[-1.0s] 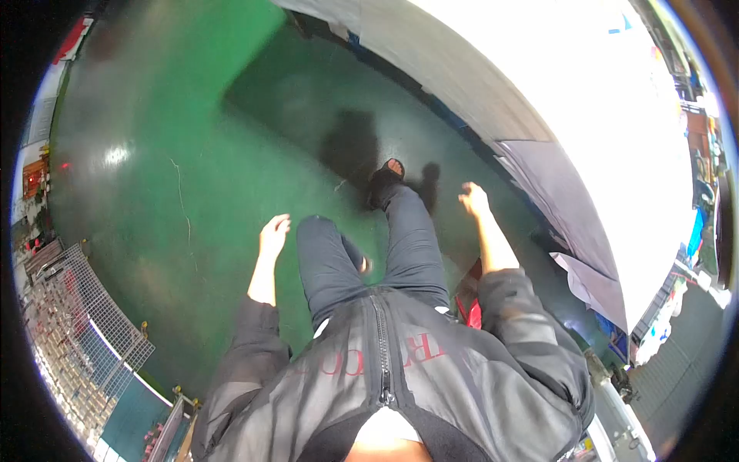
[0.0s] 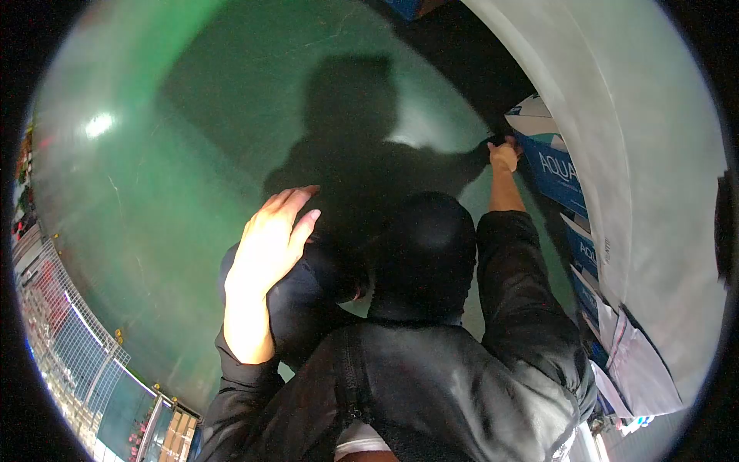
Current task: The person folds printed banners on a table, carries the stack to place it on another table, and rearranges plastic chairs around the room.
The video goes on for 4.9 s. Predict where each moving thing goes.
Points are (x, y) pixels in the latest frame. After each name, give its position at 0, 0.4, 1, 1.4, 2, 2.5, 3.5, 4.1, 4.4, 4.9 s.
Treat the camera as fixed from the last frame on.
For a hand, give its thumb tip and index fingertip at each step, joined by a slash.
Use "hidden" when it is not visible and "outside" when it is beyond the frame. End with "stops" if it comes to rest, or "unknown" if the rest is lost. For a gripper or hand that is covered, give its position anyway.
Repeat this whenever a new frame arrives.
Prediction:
small dark gray plastic clip: (497, 141) (453, 127) hidden hidden hidden hidden hidden hidden hidden hidden
left hand: (313, 214)/(311, 192) (304, 200)/(301, 187) unknown
right hand: (489, 144)/(511, 137) (458, 132)/(461, 132) unknown

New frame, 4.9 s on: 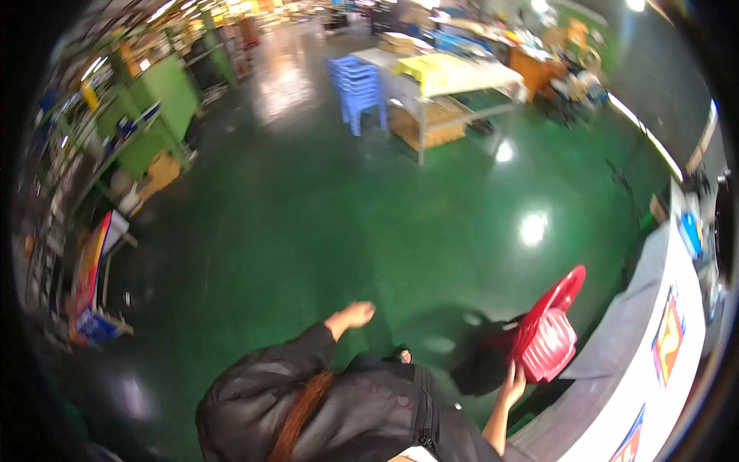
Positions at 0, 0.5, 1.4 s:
small dark gray plastic clip: (491, 373) (558, 191) (653, 184)
left hand: (372, 312)/(372, 310) (410, 215)/(409, 212) (560, 166)/(558, 166)
right hand: (515, 364)/(515, 364) (556, 189)/(560, 197) (654, 185)/(655, 187)

